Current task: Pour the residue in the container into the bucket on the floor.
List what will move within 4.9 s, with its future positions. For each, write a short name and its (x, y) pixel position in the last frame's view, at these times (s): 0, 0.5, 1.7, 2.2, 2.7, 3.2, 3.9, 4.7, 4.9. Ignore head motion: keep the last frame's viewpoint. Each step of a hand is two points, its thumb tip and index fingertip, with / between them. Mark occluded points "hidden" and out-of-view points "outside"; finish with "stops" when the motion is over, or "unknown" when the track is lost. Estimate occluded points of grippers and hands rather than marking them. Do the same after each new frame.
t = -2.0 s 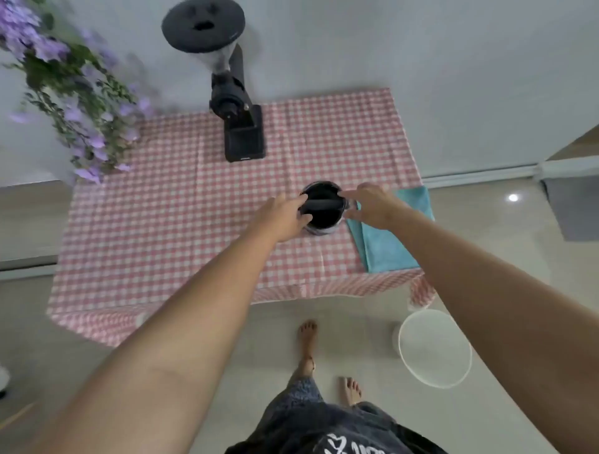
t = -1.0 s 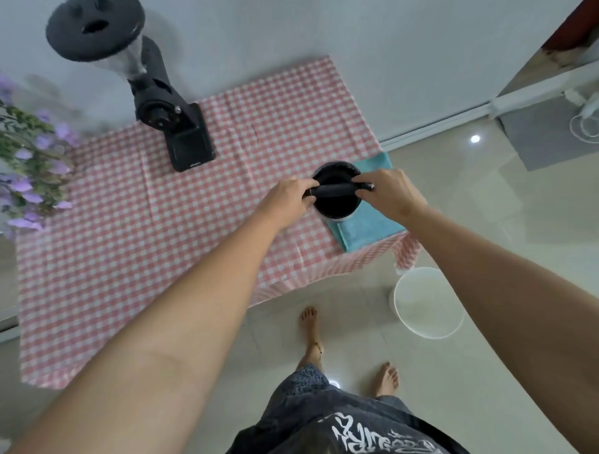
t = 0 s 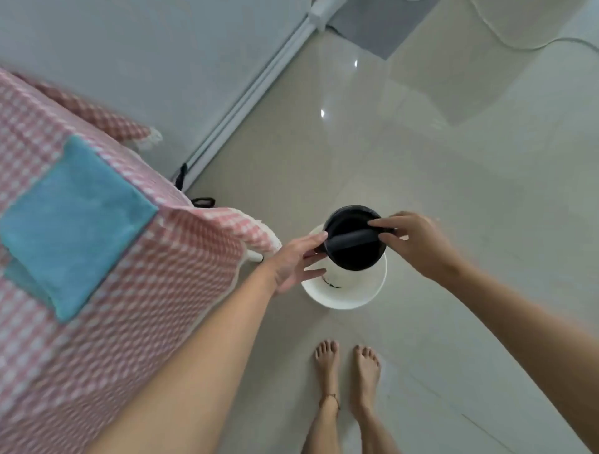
black knock box container: (355, 239) (347, 257) (338, 251) (334, 251) (334, 253) (336, 255) (346, 270) (334, 252) (202, 234)
left hand: (329, 236)/(333, 240) (332, 253)/(336, 258) (333, 274)/(321, 239) (325, 272)/(321, 241) (325, 274)/(324, 244) (332, 277)/(319, 242) (333, 261)/(334, 271) (328, 240)/(322, 220) (166, 228)/(167, 213)
right hand: (383, 237)/(369, 227) (365, 256)/(355, 248) (381, 276)/(379, 255) (379, 276)/(379, 256) (379, 276)/(378, 256) (377, 277)/(379, 256) (362, 267)/(357, 257) (364, 211)/(341, 190) (249, 179)/(237, 133)

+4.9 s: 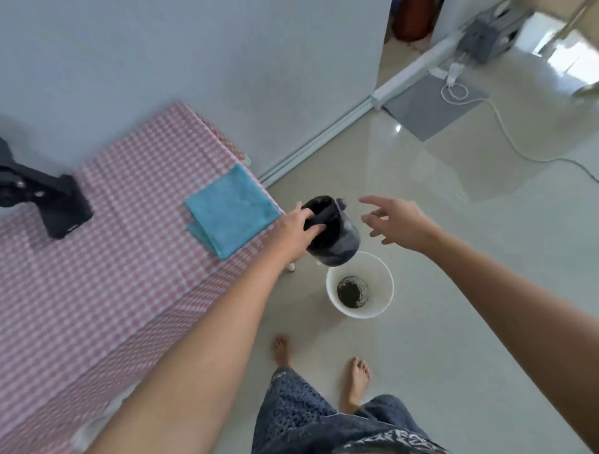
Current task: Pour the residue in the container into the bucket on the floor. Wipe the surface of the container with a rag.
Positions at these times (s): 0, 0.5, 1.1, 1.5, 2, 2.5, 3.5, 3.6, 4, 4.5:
black knock box container: (331, 231) (156, 226) (96, 219) (94, 203) (65, 184) (50, 176) (53, 172) (61, 176) (60, 170) (58, 179)
teal rag: (231, 211) (231, 211) (232, 215) (167, 191) (85, 181) (57, 173) (53, 161) (49, 153) (48, 149) (64, 165)
left hand: (323, 225)/(316, 220) (134, 224)/(140, 229) (74, 220)/(81, 225) (70, 202)/(79, 207) (65, 183)/(66, 190) (44, 174)/(55, 183) (28, 169)/(57, 183) (37, 171)/(68, 185) (36, 165)/(68, 181) (37, 168)/(63, 187)
right hand: (364, 217)/(358, 199) (257, 224)/(267, 215) (255, 214)/(264, 207) (178, 170)/(161, 158) (67, 172)/(60, 158) (17, 147)/(28, 142) (57, 201)/(37, 166) (51, 197)/(33, 163) (38, 168)/(21, 137) (31, 155)/(31, 137)

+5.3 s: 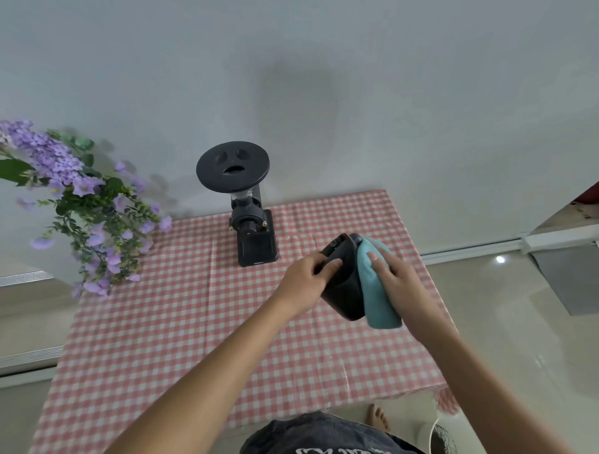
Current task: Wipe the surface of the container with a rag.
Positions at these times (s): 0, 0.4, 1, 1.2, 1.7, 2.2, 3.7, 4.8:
black knock box container: (345, 278) (341, 279) (332, 280) (335, 282) (327, 273) (329, 266) (320, 232) (319, 227)
teal rag: (376, 286) (375, 292) (364, 281) (367, 276) (364, 268) (366, 270) (355, 248) (356, 260)
left hand: (338, 257)/(338, 271) (334, 258)/(340, 271) (342, 261)/(346, 249) (356, 267)/(347, 243) (343, 245)/(337, 234) (333, 237)/(329, 232) (331, 206)/(316, 208) (288, 201)/(329, 214)
right hand: (368, 254)/(359, 245) (372, 263)/(359, 252) (359, 264)/(356, 240) (363, 259)/(355, 233) (357, 254)/(348, 227) (362, 245)/(354, 220) (348, 242)/(356, 208) (367, 236)/(365, 209)

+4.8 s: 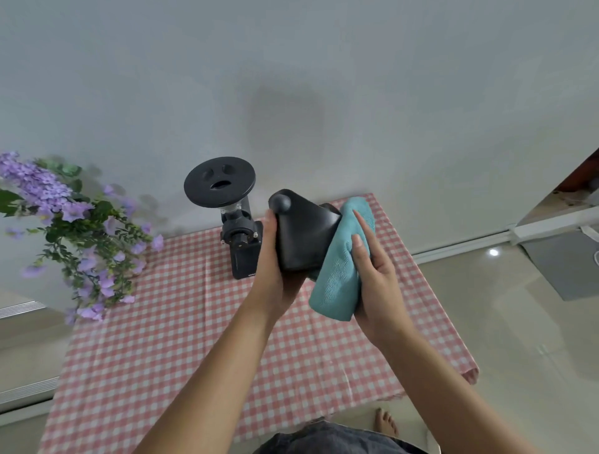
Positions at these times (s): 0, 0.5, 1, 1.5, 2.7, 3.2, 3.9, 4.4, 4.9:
black knock box container: (306, 233) (310, 231) (309, 229) (316, 253) (312, 258) (309, 257) (327, 244) (360, 282) (370, 320)
teal rag: (342, 262) (340, 264) (339, 256) (370, 253) (371, 297) (360, 299) (354, 298) (414, 325) (415, 331)
left hand: (274, 211)/(315, 220) (292, 208)/(305, 213) (316, 219)/(284, 198) (323, 274)/(306, 208) (330, 297)/(313, 218) (327, 291)/(303, 218) (342, 255)/(318, 224) (385, 303)/(322, 249) (403, 346)/(337, 296)
right hand: (349, 238)/(346, 212) (348, 242)/(357, 206) (353, 241)/(348, 212) (371, 222)/(346, 209) (341, 264)/(324, 260) (345, 260)/(329, 251) (363, 271)/(361, 243) (416, 308)/(406, 290) (426, 332)/(411, 308)

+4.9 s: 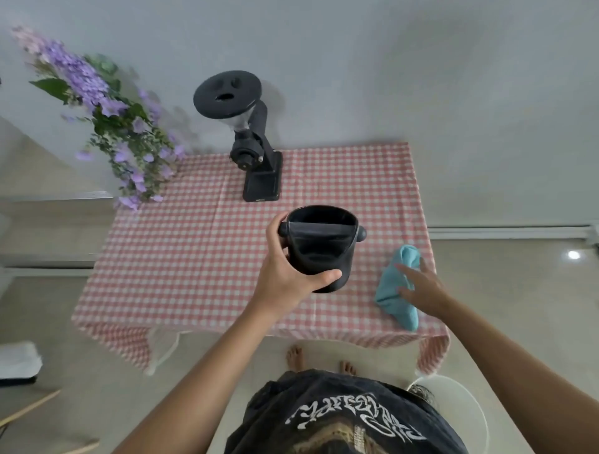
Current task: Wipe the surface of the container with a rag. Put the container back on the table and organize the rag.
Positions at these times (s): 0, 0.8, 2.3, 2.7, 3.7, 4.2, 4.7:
black knock box container: (321, 247) (267, 237) (254, 217) stops
teal rag: (398, 287) (405, 282) (405, 282) (401, 288) (377, 251) (397, 245) (397, 210)
left hand: (338, 275)/(293, 217) (255, 256)/(245, 212) (230, 241)/(222, 226) (247, 287)/(248, 285) (379, 224)/(388, 226) (373, 226)/(369, 231) (355, 218)/(357, 212)
right hand: (400, 287)/(395, 263) (283, 242)/(279, 208) (318, 227)/(341, 203) (395, 290)/(412, 288) (395, 243)/(417, 197) (443, 228)/(434, 224) (444, 210)/(437, 208)

